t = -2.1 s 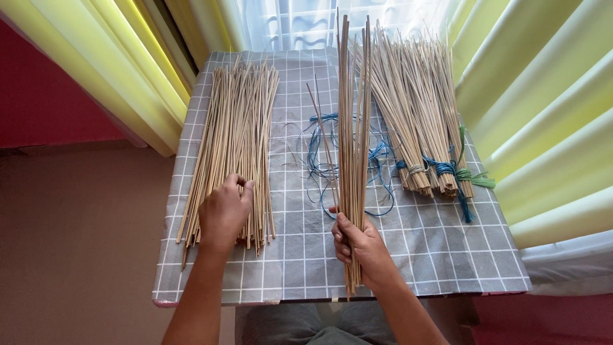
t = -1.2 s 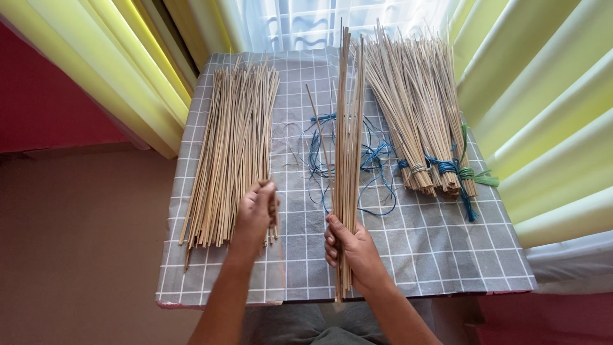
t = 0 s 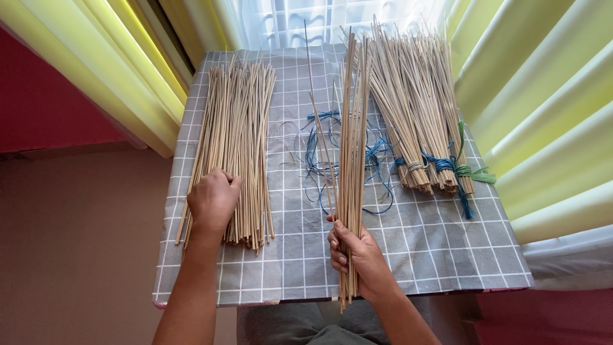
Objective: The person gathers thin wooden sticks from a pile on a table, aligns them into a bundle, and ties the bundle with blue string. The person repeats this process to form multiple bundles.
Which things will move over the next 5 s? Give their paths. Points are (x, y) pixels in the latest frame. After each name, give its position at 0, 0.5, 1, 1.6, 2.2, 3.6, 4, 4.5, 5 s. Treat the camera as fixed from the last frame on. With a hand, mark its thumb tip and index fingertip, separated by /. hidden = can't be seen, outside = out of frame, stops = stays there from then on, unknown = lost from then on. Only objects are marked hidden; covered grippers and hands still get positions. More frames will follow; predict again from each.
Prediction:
bundle of thin wooden sticks: (351, 172) (350, 174) (349, 166) (344, 156) (346, 167) (353, 171) stops
thin wooden stick: hidden (227, 139) (297, 150) (301, 132) hidden hidden hidden hidden hidden
left hand: (237, 179)/(228, 185) (226, 171)/(222, 177) (289, 188)/(297, 185) (319, 199)/(318, 194) (272, 194)/(269, 191) (319, 212)/(319, 212) (249, 193)/(242, 191) (250, 186)/(238, 183) (248, 180)/(241, 185)
right hand: (337, 223)/(327, 220) (335, 223)/(325, 220) (330, 216)/(323, 215) (321, 222)/(322, 218) (330, 222)/(326, 221) (326, 228)/(323, 218) (336, 229)/(330, 218) stops

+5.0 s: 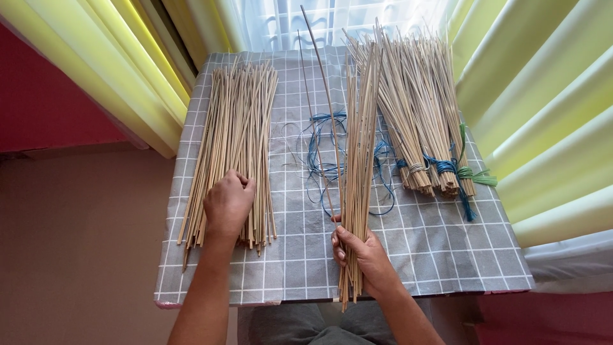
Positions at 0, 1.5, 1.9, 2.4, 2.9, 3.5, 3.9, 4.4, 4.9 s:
bundle of thin wooden sticks: (358, 174) (359, 177) (356, 167) (305, 116) (317, 105) (311, 111) (318, 102) (323, 110) (329, 115)
thin wooden stick: hidden (263, 162) (325, 167) hidden hidden hidden hidden hidden hidden
left hand: (252, 181)/(244, 186) (263, 190)/(271, 196) (336, 224)/(332, 226) (320, 133)/(306, 81) (361, 143)/(350, 127) (354, 169)/(357, 173) (362, 154)/(357, 174) (363, 151)/(360, 164) (364, 171)/(360, 181)
right hand: (339, 228)/(333, 220) (340, 228)/(331, 219) (339, 230)/(330, 220) (316, 218)/(315, 209) (306, 211)/(312, 221) (302, 231)/(310, 209) (300, 221)/(305, 209) (314, 240)/(332, 236) (319, 236)/(331, 232)

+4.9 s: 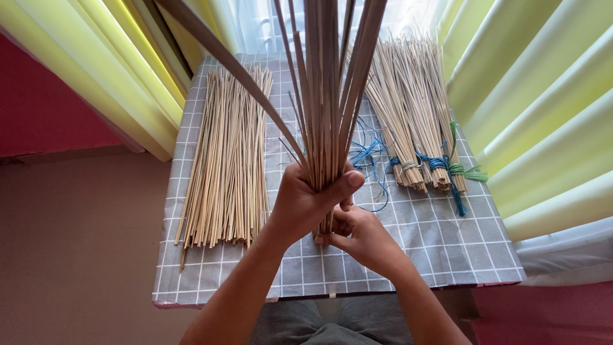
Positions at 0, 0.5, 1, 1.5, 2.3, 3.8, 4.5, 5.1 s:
bundle of thin wooden sticks: (324, 120) (310, 118) (319, 115) (307, 108) (311, 111) (307, 113) (310, 115) (205, 155)
left hand: (359, 175)/(356, 185) (348, 172)/(341, 189) (349, 172)/(338, 193) (339, 166)/(330, 189) (339, 166)/(331, 189) (335, 169)/(329, 190) (340, 173)/(331, 196) (273, 171)/(272, 202)
right hand: (316, 239)/(328, 235) (312, 227)/(316, 226) (316, 226)/(317, 224) (314, 224)/(313, 218) (316, 222)/(312, 212) (314, 224)/(313, 216) (313, 225)/(316, 220) (321, 240)/(329, 247)

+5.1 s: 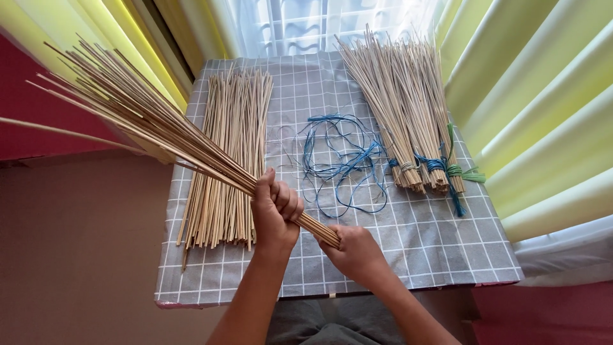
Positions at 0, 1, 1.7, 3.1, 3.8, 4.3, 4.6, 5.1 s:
bundle of thin wooden sticks: (206, 155) (218, 222) (228, 240) (226, 269) (229, 269) (226, 268) (223, 265) (243, 254)
thin piece of string: (287, 146) (287, 146) (287, 146) (287, 146) (291, 144) (439, 99) (435, 201) (408, 262)
left hand: (273, 171)/(271, 202) (332, 236)/(336, 233) (334, 244)/(331, 243) (327, 263)/(323, 263) (330, 262)/(326, 265) (325, 260)/(324, 265) (324, 252)/(321, 257) (339, 248)/(336, 248)
right hand: (320, 240)/(328, 247) (338, 261)/(360, 262) (346, 260)/(336, 252) (319, 160)/(322, 159) (294, 132)/(297, 135) (445, 94)/(448, 93) (436, 183)/(428, 160) (398, 256)/(383, 236)

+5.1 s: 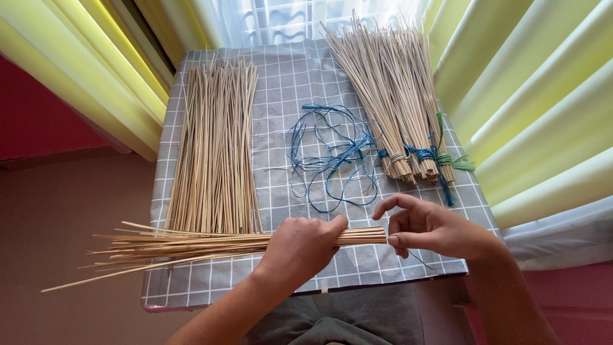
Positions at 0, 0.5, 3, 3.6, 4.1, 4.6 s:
bundle of thin wooden sticks: (235, 245) (238, 251) (136, 276) (185, 258) (194, 264) (191, 266)
thin piece of string: (400, 246) (392, 227) hidden (312, 226) (339, 226) hidden
left hand: (332, 236)/(329, 236) (333, 242)/(327, 239) (254, 243)/(250, 245) (289, 226)/(292, 212) (306, 238)/(294, 236) (306, 256)/(286, 261)
right hand: (390, 240)/(375, 222) (405, 223)/(402, 223) unknown

